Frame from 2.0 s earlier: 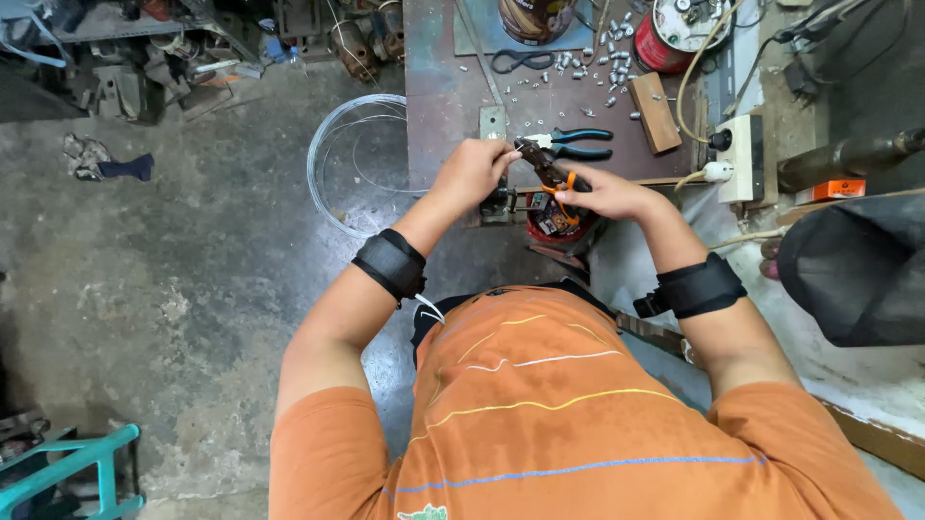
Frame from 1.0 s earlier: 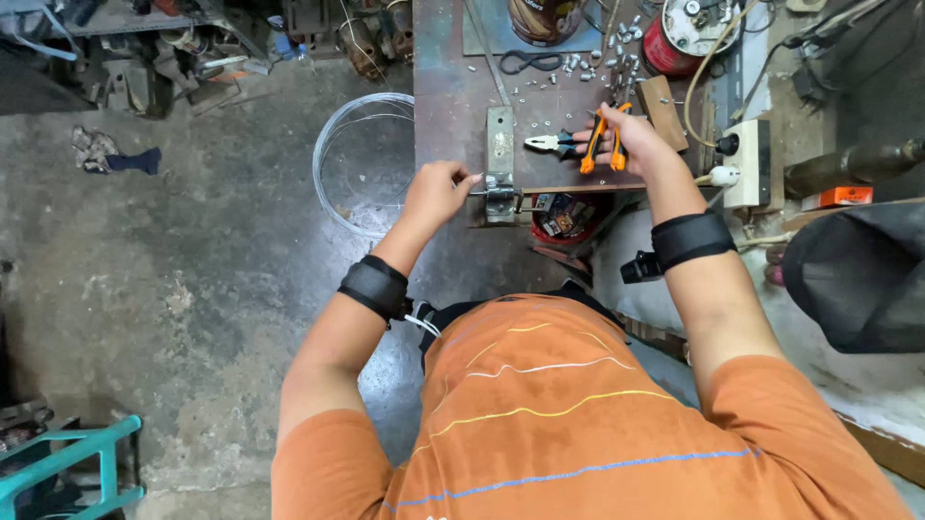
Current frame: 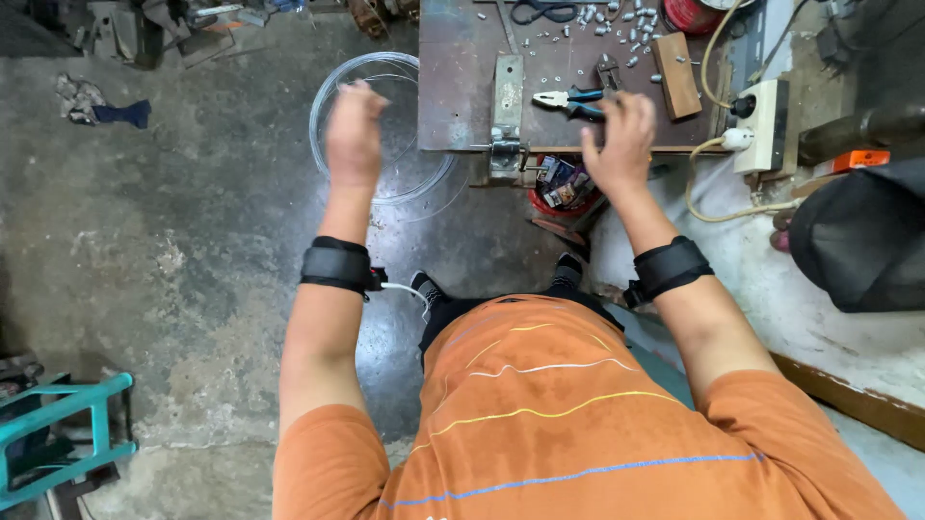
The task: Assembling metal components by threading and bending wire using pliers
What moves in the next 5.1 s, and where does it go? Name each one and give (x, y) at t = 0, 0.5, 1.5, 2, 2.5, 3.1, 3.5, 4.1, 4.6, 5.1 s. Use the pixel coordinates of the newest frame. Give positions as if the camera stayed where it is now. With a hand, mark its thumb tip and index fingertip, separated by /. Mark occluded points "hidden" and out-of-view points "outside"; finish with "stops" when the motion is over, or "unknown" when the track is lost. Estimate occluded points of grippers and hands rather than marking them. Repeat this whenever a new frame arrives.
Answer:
orange-handled cutting pliers: (613, 87) (617, 115) stops
thin metal wire strand: (397, 79) (290, 146) (432, 199) (441, 203) (436, 194) stops
metal winding crank rod: (526, 160) (528, 163) (526, 130) (530, 130) (527, 152) (523, 180) (523, 127) (524, 159) (516, 178) (518, 143)
left hand: (372, 102)/(374, 97) (312, 62)/(327, 65) (483, 150)/(485, 161) (488, 151)/(485, 175) (475, 159)/(477, 176) (476, 157)/(477, 173) stops
right hand: (586, 131)/(604, 102) (541, 173)/(544, 164) (541, 120)/(549, 114) (549, 122)/(535, 110) (536, 162)/(527, 152) (533, 198)/(530, 206) (537, 100)/(534, 91) (540, 163)/(536, 162) (532, 215)/(531, 197) (539, 152)/(535, 140)

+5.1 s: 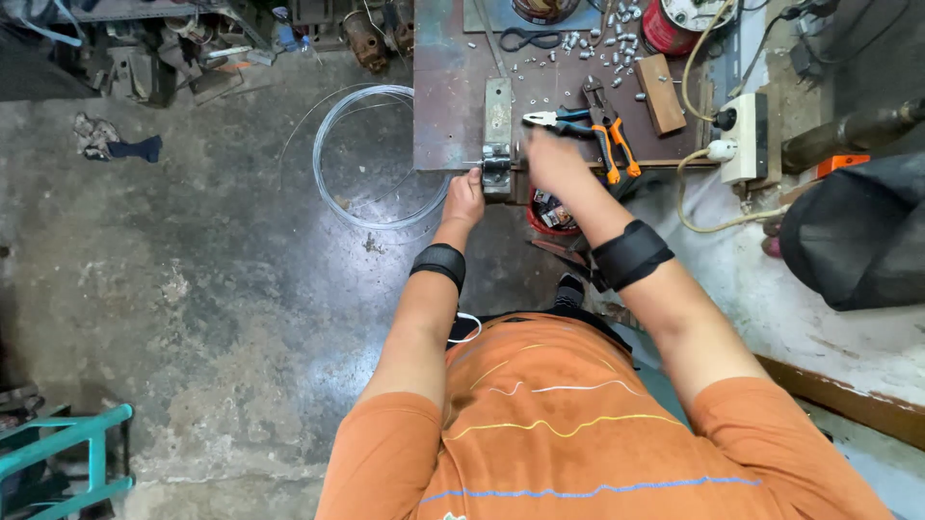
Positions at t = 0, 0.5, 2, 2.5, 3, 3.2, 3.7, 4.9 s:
metal winding crank rod: (519, 152) (521, 135) (519, 131) (522, 154) (518, 181) (521, 140) (523, 179) (524, 173)
left hand: (477, 166)/(480, 180) (476, 162)/(478, 178) (479, 158)/(483, 166) (478, 161)/(485, 166) (473, 159)/(479, 167) (475, 158)/(481, 169) (475, 159)/(485, 164) (478, 160)/(487, 162)
right hand: (539, 162)/(534, 151) (533, 120)/(529, 108) (537, 126)/(534, 111) (545, 164)/(539, 151) (538, 214)/(532, 202) (540, 139)/(536, 126) (543, 197)/(535, 191) (528, 182)/(535, 172)

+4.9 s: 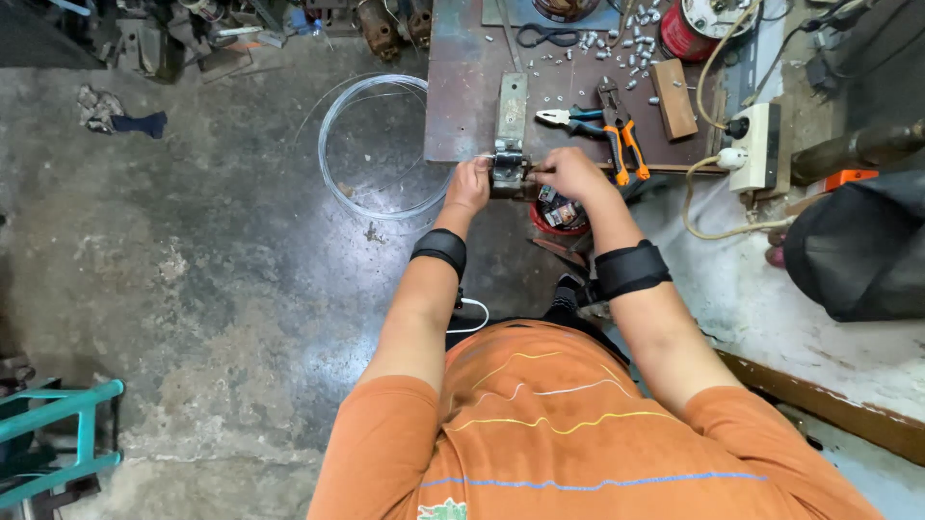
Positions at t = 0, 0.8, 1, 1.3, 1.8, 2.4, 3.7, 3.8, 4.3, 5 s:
metal winding crank rod: (529, 170) (527, 175) (530, 176) (530, 134) (524, 166) (526, 134) (524, 179) (527, 152) (523, 182) (526, 177)
right hand: (533, 180)/(540, 169) (534, 192)/(535, 203) (546, 200)/(538, 205) (544, 124)/(542, 117) (534, 167)/(536, 159) (540, 122)/(540, 111) (542, 196)/(538, 183) (540, 159)/(536, 143) (542, 210)/(534, 196) (544, 194)/(536, 186)

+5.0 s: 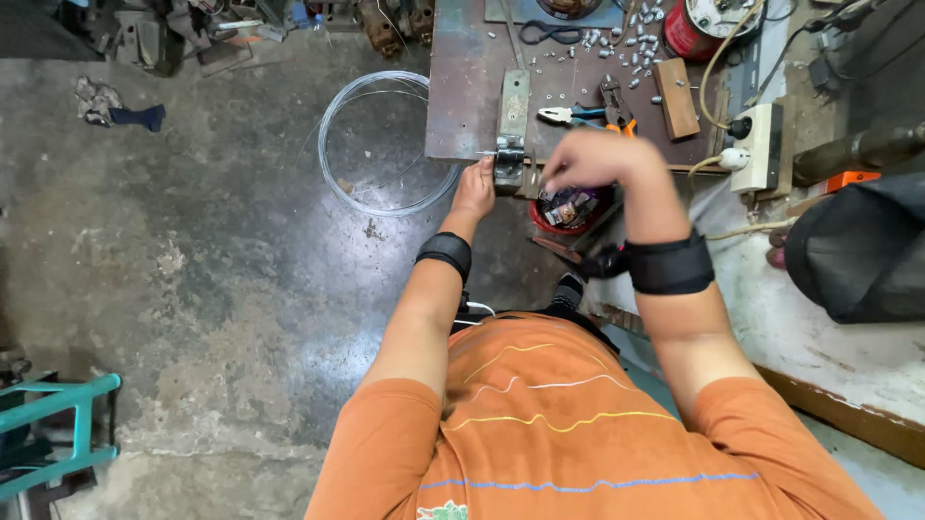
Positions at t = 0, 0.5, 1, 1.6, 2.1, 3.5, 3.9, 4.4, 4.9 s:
metal winding crank rod: (535, 173) (532, 180) (540, 135) (538, 167) (532, 183) (532, 182) (540, 162) (543, 132) (540, 130)
right hand: (552, 191)/(544, 183) (545, 215)/(546, 201) (562, 108)/(549, 96) (559, 187)/(550, 175) (554, 220)/(549, 207) (548, 219)/(540, 206) (556, 180)/(553, 174) (557, 123)/(557, 116) (554, 106)/(553, 94)

